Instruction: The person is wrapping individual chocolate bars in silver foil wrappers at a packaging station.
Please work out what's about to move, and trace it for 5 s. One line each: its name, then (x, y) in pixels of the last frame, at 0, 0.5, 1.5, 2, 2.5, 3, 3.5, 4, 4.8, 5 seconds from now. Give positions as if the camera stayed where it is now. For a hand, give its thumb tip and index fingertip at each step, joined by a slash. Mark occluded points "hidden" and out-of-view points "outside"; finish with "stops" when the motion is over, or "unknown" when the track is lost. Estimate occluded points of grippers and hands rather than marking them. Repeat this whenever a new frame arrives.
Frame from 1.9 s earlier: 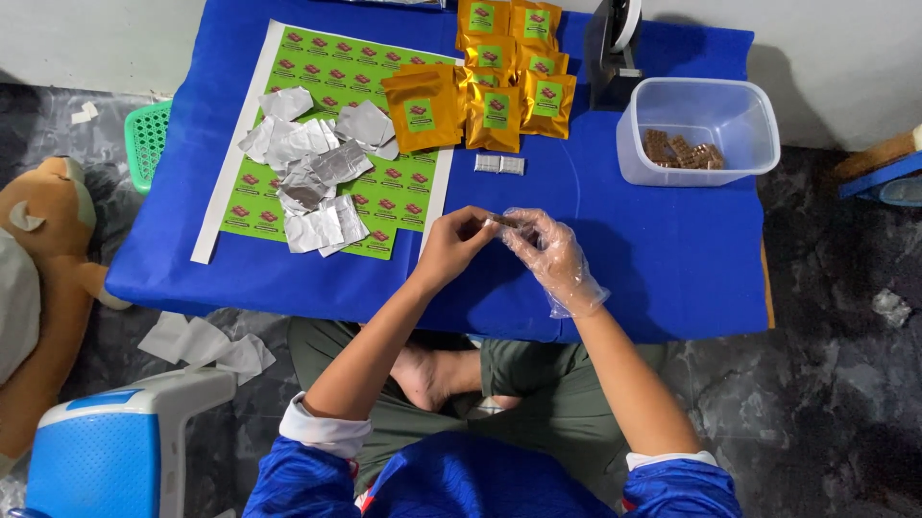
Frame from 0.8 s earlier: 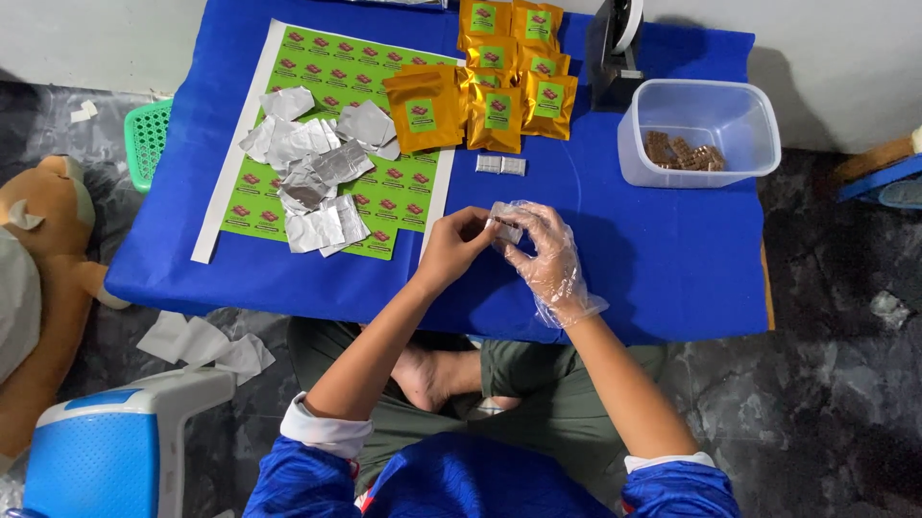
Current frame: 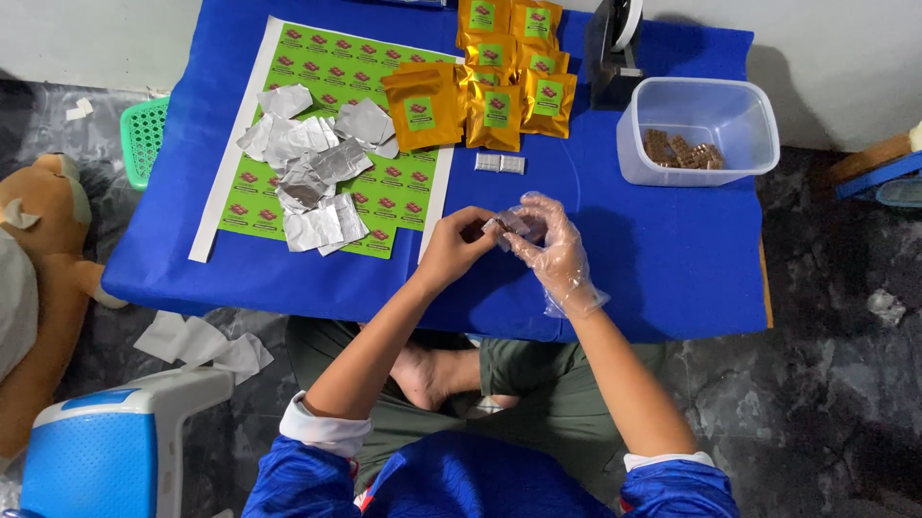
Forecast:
chocolate bar in silver foil: (504, 229) (511, 225) (499, 229) (500, 232) (500, 230) (497, 226) (498, 223) (498, 223) (489, 215) (489, 214)
left hand: (498, 228)/(498, 224) (498, 228)/(495, 225) (496, 223)/(493, 224) (502, 228)/(498, 233) (501, 225)/(499, 228) (498, 220)/(497, 224) (496, 219)/(491, 221) (497, 220)/(488, 225) (487, 208)/(481, 216) (489, 208)/(482, 215)
right hand: (505, 237)/(520, 205) (503, 235)/(510, 212) (517, 231)/(507, 220) (513, 232)/(512, 235) (509, 234)/(509, 236) (502, 238)/(507, 242) (491, 253)/(512, 218) (508, 234)/(511, 223) (478, 270)/(495, 198) (478, 269)/(494, 193)

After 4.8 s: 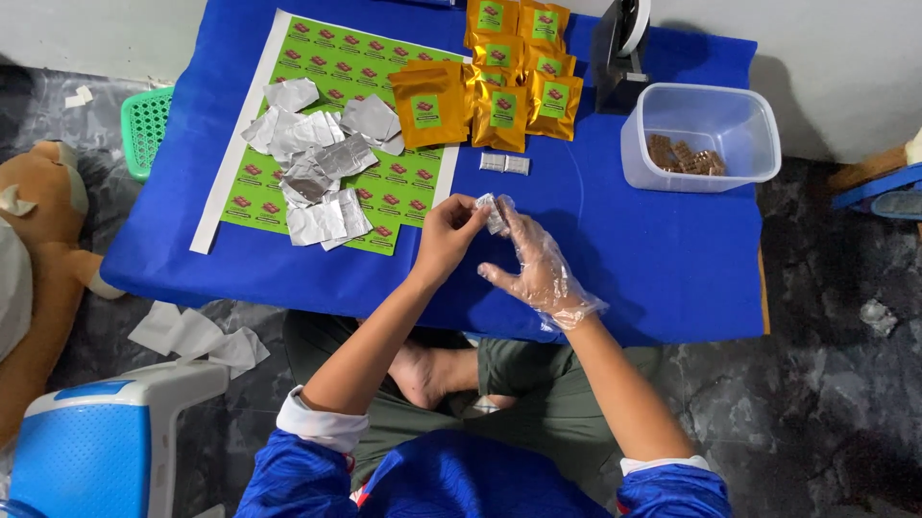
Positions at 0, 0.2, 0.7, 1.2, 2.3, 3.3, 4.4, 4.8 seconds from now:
chocolate bar in silver foil: (493, 214) (493, 213) (492, 213) (493, 212) (521, 224) (513, 225) stops
left hand: (491, 207)/(485, 215) (493, 208)/(485, 214) (492, 206)/(485, 213) (490, 208)/(488, 209) (501, 227)/(509, 213) (503, 229)/(506, 214) (502, 223)/(505, 217) (503, 228)/(504, 221)
right hand: (481, 269)/(500, 197) (481, 268)/(499, 192) (478, 266)/(494, 199) (514, 232)/(513, 194) (509, 230)/(516, 218) (506, 231)/(514, 215) (505, 230)/(511, 219) (507, 229)/(511, 223)

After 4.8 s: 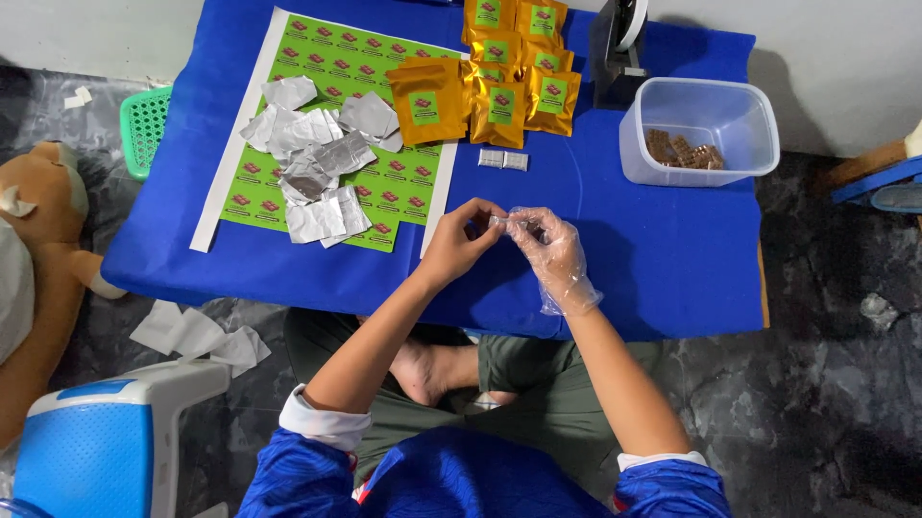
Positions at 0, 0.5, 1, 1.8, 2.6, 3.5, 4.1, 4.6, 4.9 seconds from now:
left hand: (502, 226)/(502, 219) (498, 220)/(502, 215) (502, 222)/(504, 216) (504, 225)/(507, 217) (502, 227)/(504, 217) (504, 226)/(504, 212) (503, 218)/(505, 198) (500, 222)/(502, 201) (500, 219)/(500, 204)
right hand: (505, 226)/(509, 220) (510, 228)/(510, 221) (513, 231)/(513, 222) (512, 231)/(514, 223) (507, 228)/(512, 222) (508, 224)/(511, 217) (506, 219)/(511, 198) stops

